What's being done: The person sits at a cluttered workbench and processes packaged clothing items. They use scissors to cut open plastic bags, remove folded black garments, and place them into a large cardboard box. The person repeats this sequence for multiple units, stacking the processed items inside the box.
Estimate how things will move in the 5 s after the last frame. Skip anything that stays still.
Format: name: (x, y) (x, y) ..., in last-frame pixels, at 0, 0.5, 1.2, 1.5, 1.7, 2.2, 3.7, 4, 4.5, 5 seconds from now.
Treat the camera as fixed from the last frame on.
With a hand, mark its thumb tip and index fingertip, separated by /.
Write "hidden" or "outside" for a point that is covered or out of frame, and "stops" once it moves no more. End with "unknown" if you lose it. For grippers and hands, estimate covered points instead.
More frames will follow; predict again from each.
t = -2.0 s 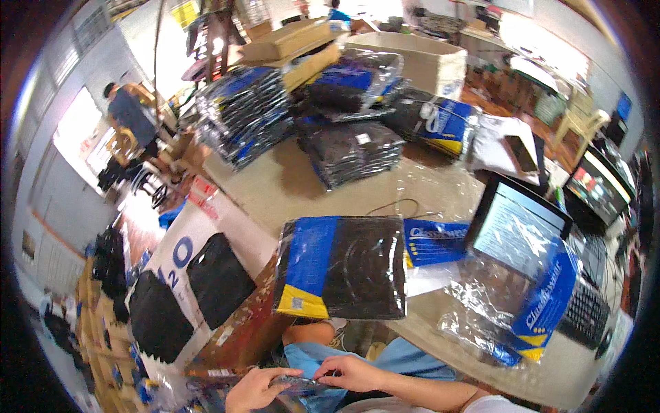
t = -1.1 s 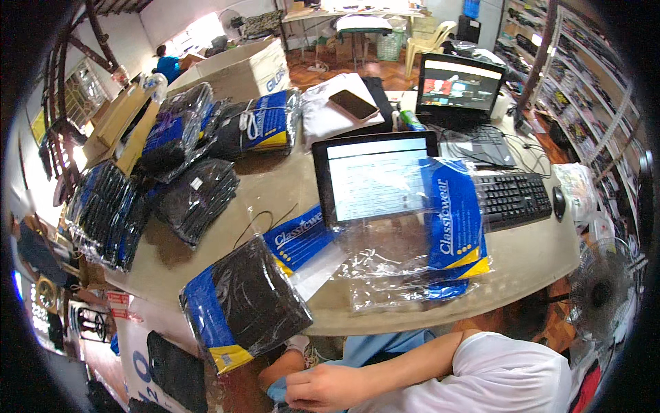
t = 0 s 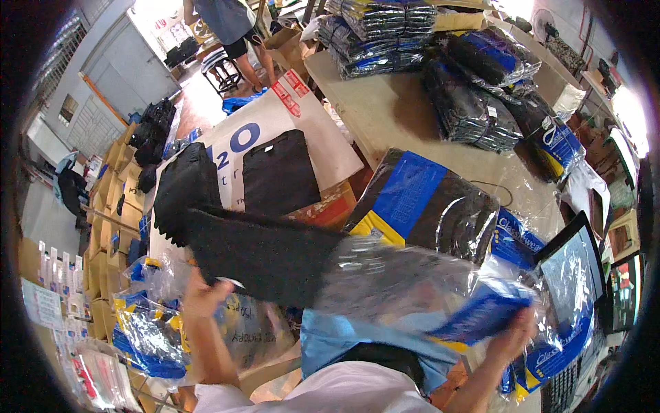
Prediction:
folded black garment: (263, 256) (265, 162) (279, 171) stops
clear and blue Classicwear bag: (423, 289) (549, 328) (538, 337) (543, 354) (543, 354) (543, 354) (543, 354) hidden hidden hidden
folded black garment: (428, 206) (428, 206) (428, 206) (431, 225) (356, 330) (333, 337) (371, 306) (395, 319) (411, 335) (406, 321)
clear and blue Classicwear bag: (425, 206) (425, 206) (425, 206) (425, 222) (354, 330) (333, 337) (379, 307) (400, 319) (415, 335) (412, 322)
left hand: (229, 281)/(216, 255) (238, 139)/(243, 114) (407, 278)/(437, 254) (396, 273)/(429, 263) (346, 347)/(379, 320) (315, 338)/(336, 330) (302, 311)/(304, 296) (295, 282)/(328, 287) (328, 312)/(337, 306) (280, 286)/(298, 276)
right hand: (514, 318)/(511, 302) (586, 352)/(591, 351) (560, 337)/(569, 330) (480, 308)/(498, 284) (405, 342)/(409, 319) (371, 339)/(363, 334) (462, 299)/(463, 284) (481, 324)/(481, 308) (500, 345)/(499, 328) (508, 352)/(523, 327)

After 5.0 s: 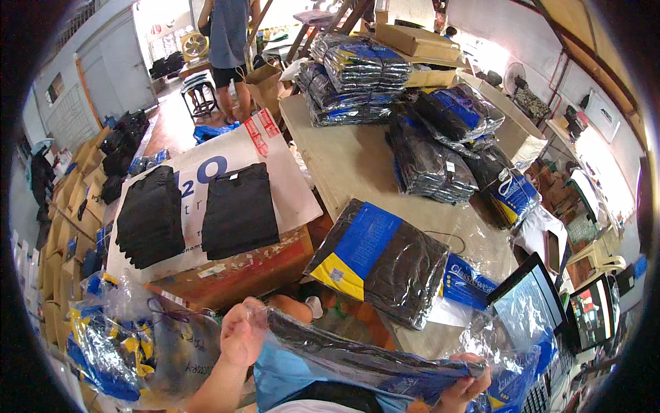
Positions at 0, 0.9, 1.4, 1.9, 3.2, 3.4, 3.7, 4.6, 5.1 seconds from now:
folded black garment: (361, 359) (375, 355) (214, 257) (247, 210) stops
clear and blue Classicwear bag: (366, 359) (387, 357) (461, 351) (497, 353) (509, 368) (497, 360) stops
folded black garment: (379, 261) (379, 261) (379, 261) (379, 261) (348, 225) (338, 298) (314, 348) (317, 310) (372, 317)
clear and blue Classicwear bag: (377, 261) (377, 261) (377, 261) (377, 261) (353, 234) (348, 302) (326, 353) (335, 324) (385, 320)
left hand: (239, 321)/(256, 313) (293, 352)/(309, 338) (183, 287)/(176, 262) (240, 232)/(245, 202) (303, 230)/(314, 222) (288, 303)/(298, 284) (312, 374)/(331, 351) (303, 347)/(291, 317) (311, 322)/(308, 298)
right hand: (465, 382)/(478, 359) (477, 343)/(484, 334) (524, 338)/(526, 334) (548, 351)/(551, 346) (492, 350)/(505, 335) (416, 327)/(447, 283) (361, 363)/(362, 350) (447, 338)/(466, 314) (465, 326)/(474, 306)

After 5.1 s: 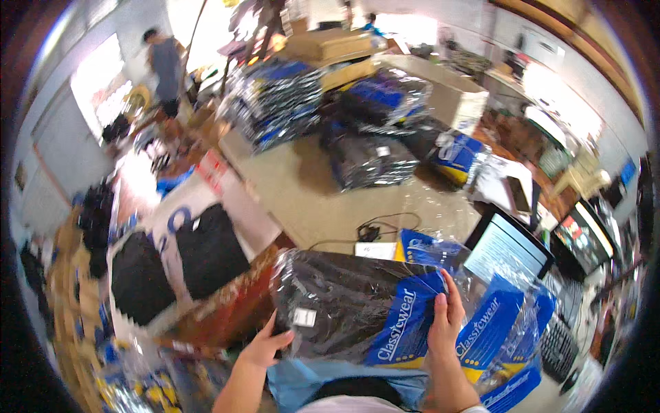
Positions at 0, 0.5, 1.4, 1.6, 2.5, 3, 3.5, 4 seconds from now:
folded black garment: (356, 310) (358, 321) (210, 247) stops
clear and blue Classicwear bag: (361, 310) (362, 322) (450, 313) (464, 321) (456, 298) (268, 333) (287, 334) (236, 349)
clear and blue Classicwear bag: (431, 243) (431, 243) (431, 243) (431, 243) (411, 265) hidden hidden hidden
left hand: (289, 327)/(286, 309) (286, 342)/(290, 336) (297, 267)/(290, 247) (402, 295)/(391, 260) (399, 281)/(395, 262) (337, 320)/(347, 312) (299, 339)/(307, 329) (280, 351)/(287, 339)
right hand: (436, 294)/(441, 273) (455, 298)/(453, 284) (509, 312)/(521, 299) (537, 345)/(551, 336) (532, 328)/(541, 321) (333, 328)/(345, 293) (342, 312)/(342, 290) (275, 328)/(271, 312)

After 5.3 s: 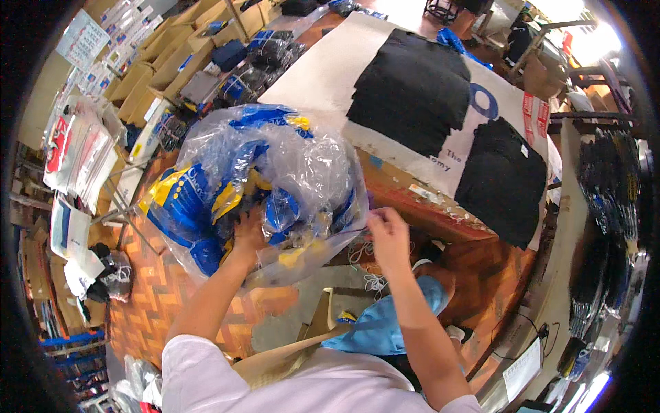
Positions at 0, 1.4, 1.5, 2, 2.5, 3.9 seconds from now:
bundle of packaged black garments: (593, 279) (593, 279) (593, 279) (587, 292) (573, 317) (556, 336)
folded black garment: hidden hidden hidden hidden (575, 312) (558, 330)
clear and blue Classicwear bag: hidden hidden hidden hidden (576, 307) (559, 325)
large clear sack of wrappers: (263, 196) (284, 210) (288, 207) (265, 194) stops
left hand: (282, 240)/(262, 202) (221, 174)/(214, 146) (210, 170)/(203, 140) (486, 309)/(512, 288) (564, 325)/(580, 308) (561, 358)/(564, 350)
right hand: (372, 214)/(372, 216) (551, 293)/(566, 278) (577, 299)/(587, 292) (578, 292)/(589, 297) (547, 355)/(559, 345) outside

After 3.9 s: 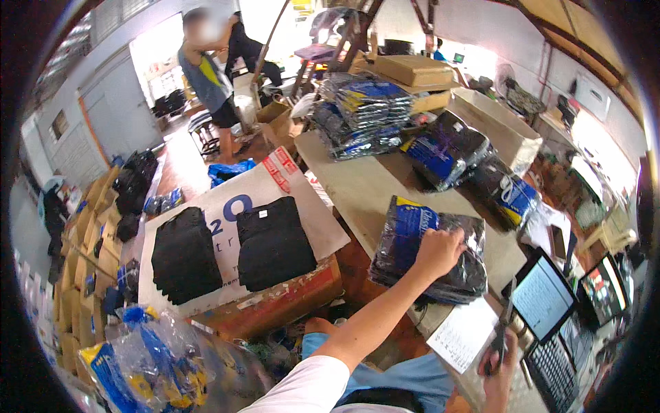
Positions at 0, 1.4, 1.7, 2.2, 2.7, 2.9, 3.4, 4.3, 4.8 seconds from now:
folded black garment: (435, 244) (435, 244) (435, 244) (440, 241) (430, 244) (437, 257) (439, 281) (372, 381) (377, 390)
clear and blue Classicwear bag: (431, 242) (431, 242) (431, 242) (436, 240) (425, 243) (433, 255) (434, 279) (373, 381) (377, 390)
black-handled scissors: (499, 336) (501, 352) (502, 358) stops
left hand: (466, 247)/(458, 243) (435, 163)/(433, 166) (408, 229)/(390, 205) (418, 240)/(404, 211) (399, 249)/(365, 230) (398, 257)/(381, 247) (393, 278)/(371, 262) (360, 381)/(376, 366) (360, 390)/(378, 380)
right hand: (496, 351)/(503, 333) (502, 365)/(510, 353) (482, 322)/(492, 305) (491, 273)/(491, 271) (490, 280)/(496, 268) (500, 274)/(491, 270) (474, 300)/(481, 285) (397, 372)/(391, 368) (393, 386)/(394, 384)

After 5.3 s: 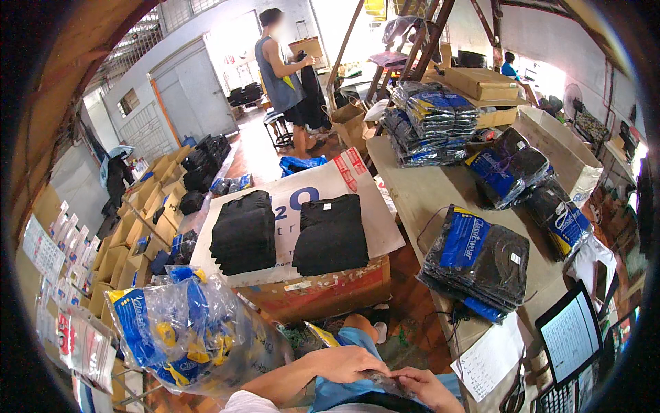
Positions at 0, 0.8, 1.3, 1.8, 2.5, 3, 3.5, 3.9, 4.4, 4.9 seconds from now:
folded black garment: (386, 383) (386, 383) (391, 349) (392, 338) (384, 342) (284, 301) (332, 233) stops
clear and blue Classicwear bag: (386, 383) (387, 384) (400, 348) (398, 338) (422, 345) (522, 360) (552, 364) hidden (532, 351) (543, 282)
packaged black garment: (482, 251) (482, 251) (482, 251) (482, 251) (482, 251) (482, 251) (482, 251) (482, 251) (482, 251) (445, 247)
left hand: (373, 378)/(390, 373) (374, 381)/(385, 369) (352, 364)/(350, 348) (323, 343)/(337, 326) (322, 343)/(324, 333) (242, 298)/(256, 283) (322, 223)/(324, 199) (336, 269)/(345, 234) (453, 285)/(471, 266) (390, 213)/(391, 205)
right hand: (399, 386)/(393, 379) (402, 382)/(401, 380) (471, 350)/(469, 344) (446, 347)/(450, 335) (486, 355)/(485, 358) (570, 370)/(574, 364) unknown

